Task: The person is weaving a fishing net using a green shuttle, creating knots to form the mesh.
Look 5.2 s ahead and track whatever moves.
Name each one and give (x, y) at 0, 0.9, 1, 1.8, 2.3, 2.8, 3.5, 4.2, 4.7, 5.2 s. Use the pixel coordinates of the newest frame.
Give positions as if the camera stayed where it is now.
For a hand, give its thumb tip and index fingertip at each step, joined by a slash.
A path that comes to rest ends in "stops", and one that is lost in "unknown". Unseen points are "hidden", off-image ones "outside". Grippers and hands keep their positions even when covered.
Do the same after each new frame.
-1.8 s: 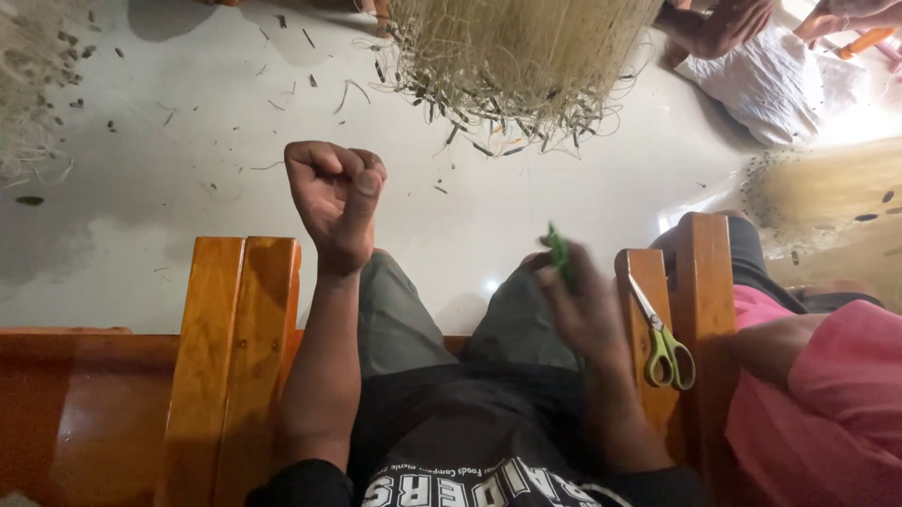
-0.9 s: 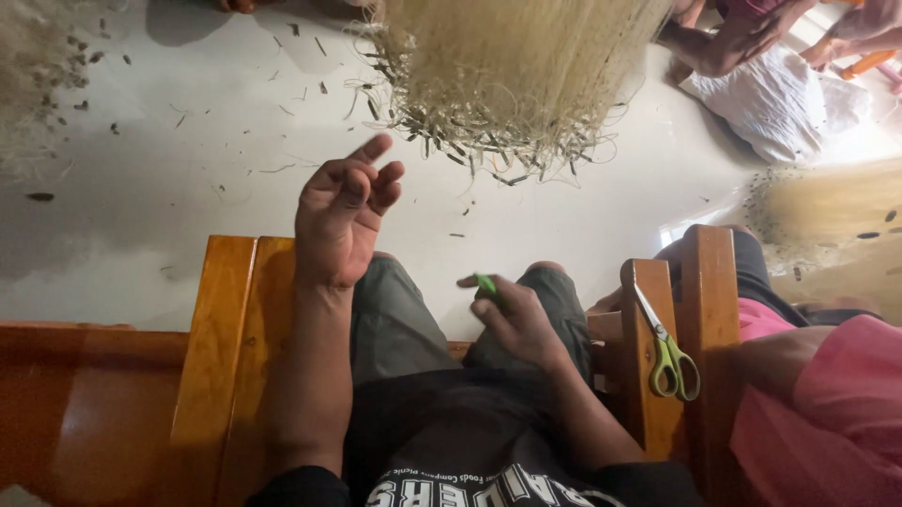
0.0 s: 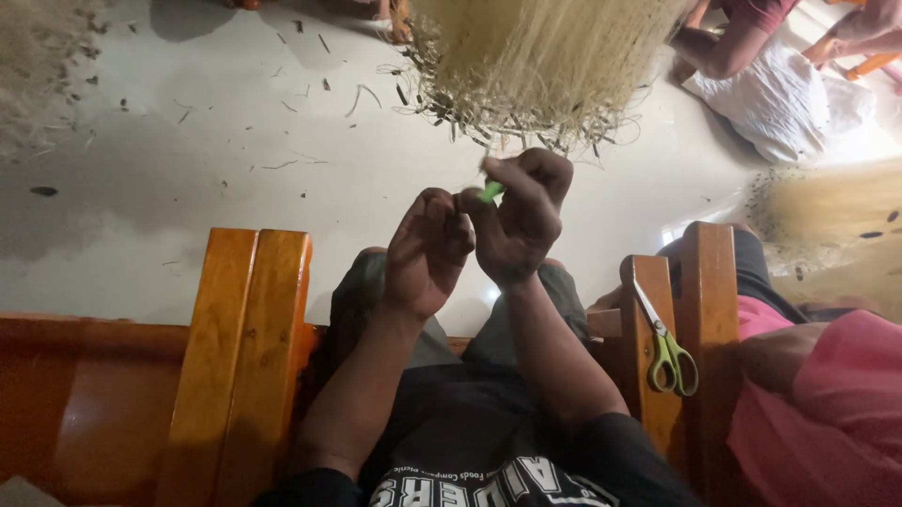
green plastic netting shuttle: (492, 190) (526, 390) (594, 358) (498, 249) (545, 235) (476, 293) (600, 253) (501, 216) (461, 219) (558, 283)
left hand: (434, 204)/(443, 207) (447, 198)/(413, 185) (438, 196)/(407, 186) (434, 213)/(413, 209) (414, 214)/(393, 212) (421, 226)/(408, 215) (405, 215)/(393, 206) (407, 194)/(401, 201) (433, 201)/(430, 209) (444, 188)/(435, 188)
right hand: (470, 186)/(503, 160) (501, 396)/(501, 385) (559, 363)/(573, 352) (478, 244)/(472, 224) (529, 245)/(526, 234) (463, 301)/(466, 314) (575, 244)/(568, 276) (517, 214)/(506, 193) (453, 242)/(497, 175) (538, 290)/(540, 270)

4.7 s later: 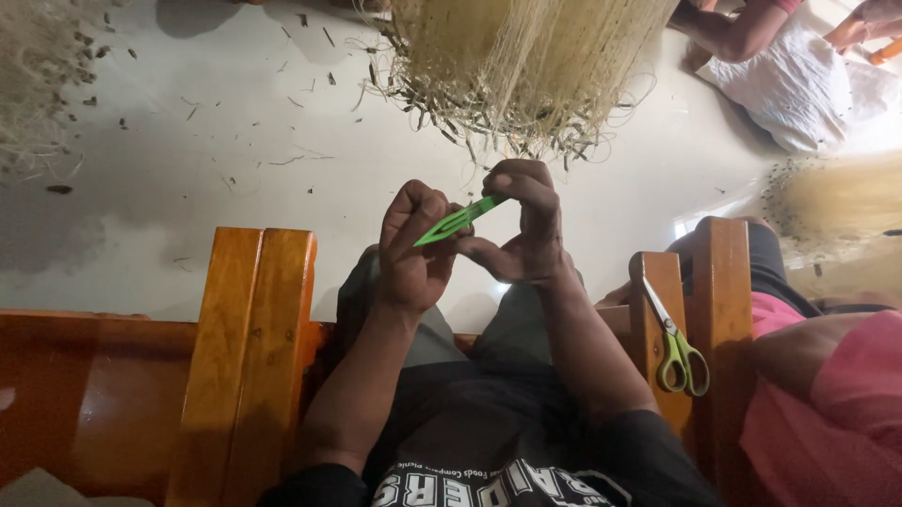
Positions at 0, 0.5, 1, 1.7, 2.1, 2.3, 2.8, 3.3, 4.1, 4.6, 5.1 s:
green plastic netting shuttle: (462, 220) (562, 286) (563, 248) (504, 220) (478, 187) (487, 212) (460, 366) (470, 235) (547, 228) (487, 275) (533, 269)
left hand: (435, 200)/(431, 209) (446, 187)/(436, 187) (437, 175)/(408, 165) (387, 172)/(397, 186) (408, 195)/(416, 208) (436, 202)/(445, 215) (456, 221)/(424, 201) (429, 213)/(414, 200) (425, 213)/(407, 200) (426, 231)/(414, 213) (411, 234)/(402, 224)
right hand: (454, 243)/(499, 175) (541, 294)/(543, 273) (550, 264)/(541, 261) (519, 222)/(499, 241) (489, 190)/(489, 180) (468, 207)/(508, 173) (446, 365)/(444, 342) (486, 238)/(475, 222) (527, 238)/(523, 230) (471, 284)/(470, 303) (509, 277)/(511, 301)

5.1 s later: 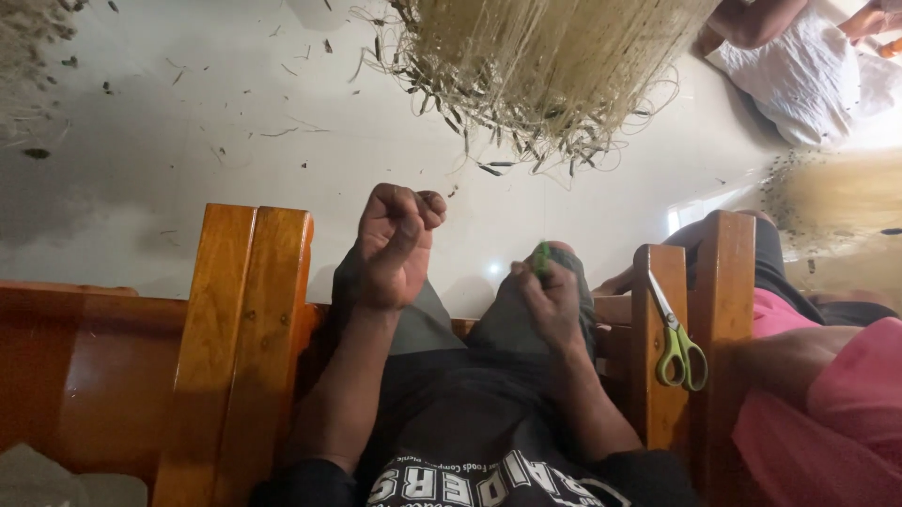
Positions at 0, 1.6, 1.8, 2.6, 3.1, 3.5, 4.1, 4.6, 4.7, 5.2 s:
green plastic netting shuttle: (541, 261) (622, 267) (782, 241) (516, 256) (482, 168) (518, 177) (515, 177) (509, 153) (507, 157) (528, 165)
left hand: (419, 222)/(409, 211) (488, 174)/(473, 172) (468, 157)/(452, 154) (441, 150)/(443, 143) (407, 182)/(414, 200) (435, 190)/(446, 205) (445, 191)/(449, 204) (444, 184)/(449, 201) (443, 185)/(447, 203) (474, 191)/(472, 195)
right hand: (516, 268)/(517, 293) (618, 246)/(626, 229) (790, 265)/(796, 241) (507, 269)/(491, 246) (494, 174)/(493, 158) (528, 195)/(536, 153) (536, 172)/(556, 149) (532, 157)/(567, 135) (528, 159)/(564, 137) (514, 166)/(529, 142)

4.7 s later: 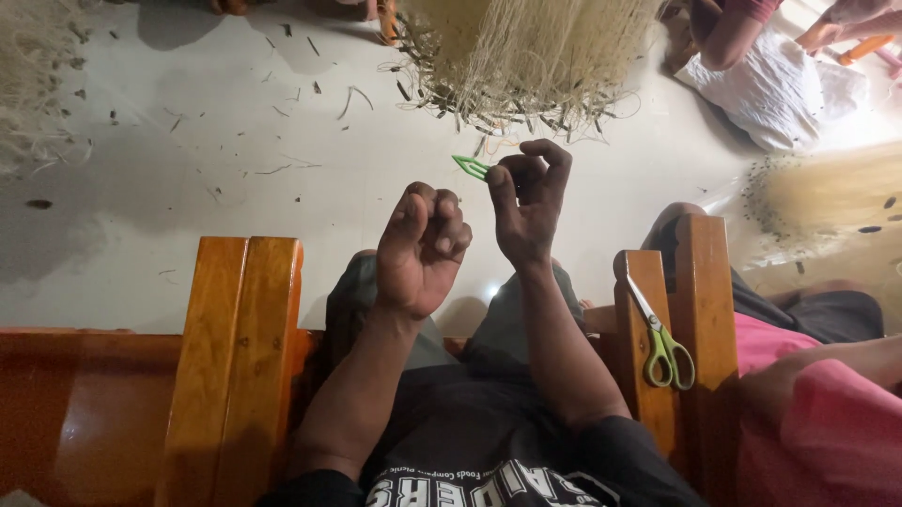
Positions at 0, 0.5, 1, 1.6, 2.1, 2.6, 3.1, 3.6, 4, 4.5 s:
green plastic netting shuttle: (476, 169) (491, 173) (687, 239) (509, 219) (535, 222) (561, 192) (530, 251) (477, 290) (469, 299) (467, 303)
left hand: (416, 196)/(421, 213) (446, 201)/(445, 205) (471, 208)/(446, 200) (458, 217)/(434, 204) (462, 206)/(440, 206) (442, 197)/(422, 193) (431, 207)/(422, 194) (431, 237)/(426, 225) (431, 248)/(424, 237) (429, 252)/(425, 241)
right hand: (495, 170)/(526, 148) (480, 176)/(490, 152) (698, 251)/(708, 229) (516, 229)/(508, 217) (541, 221)/(534, 216) (541, 197)/(545, 187) (513, 250)/(519, 269) (465, 293)/(475, 311) (460, 302)/(471, 317) (456, 308)/(471, 325)

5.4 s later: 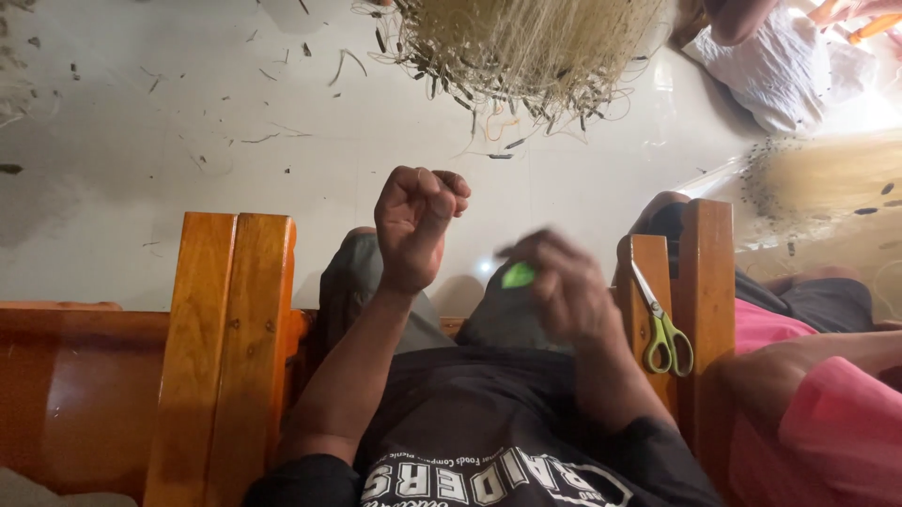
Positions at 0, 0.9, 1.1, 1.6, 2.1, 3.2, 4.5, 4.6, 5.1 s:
green plastic netting shuttle: (519, 276) (746, 297) (669, 230) (515, 308) (502, 218) (477, 153) (479, 166) (483, 168) (662, 183)
left hand: (455, 200)/(437, 198) (466, 185)/(455, 185) (467, 181)/(445, 178) (487, 187)/(464, 170) (407, 164)/(419, 167) (385, 170)/(402, 189) (394, 177)/(412, 192) (395, 177)/(414, 192) (458, 191)/(432, 182)
right hand: (531, 291)/(498, 262) (764, 309)/(729, 288) (663, 263)/(653, 226) (484, 298)/(471, 292) (521, 219)/(482, 206) (488, 150)/(483, 147) (498, 164)/(548, 121) (501, 166)/(553, 120) (664, 190)/(656, 158)

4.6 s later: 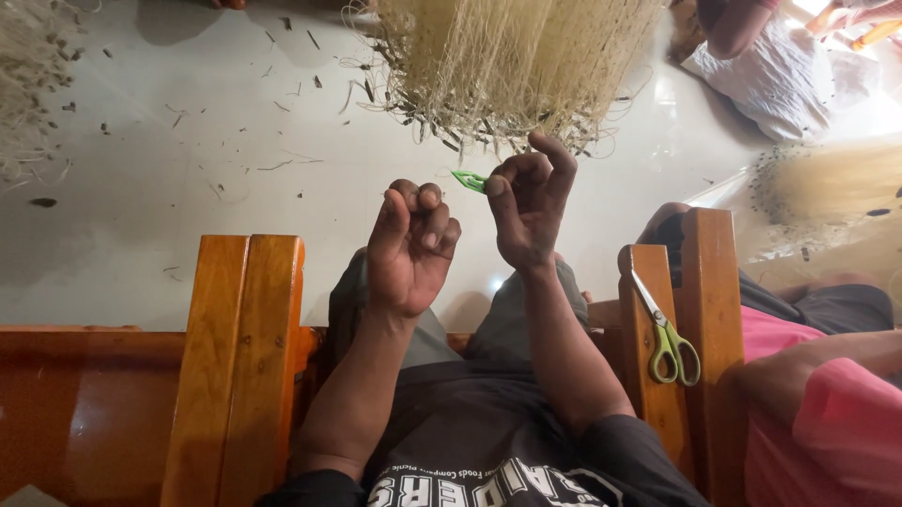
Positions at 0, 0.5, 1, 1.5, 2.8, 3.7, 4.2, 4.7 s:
green plastic netting shuttle: (475, 183) (640, 189) (551, 256) (510, 210) (574, 134) (497, 290) (494, 310) (487, 318)
left hand: (393, 194)/(410, 207) (453, 205)/(428, 197) (526, 215)/(471, 195) (465, 195)/(439, 187) (420, 199)/(387, 219) (410, 237)/(389, 227) (417, 248)/(400, 235) (420, 259)/(405, 245)
right hand: (493, 181)/(538, 136) (643, 195)/(633, 166) (551, 268)/(540, 238) (521, 215)/(513, 192) (570, 149)/(561, 125) (472, 287)/(458, 278) (472, 306)/(456, 299) (469, 315)/(451, 310)

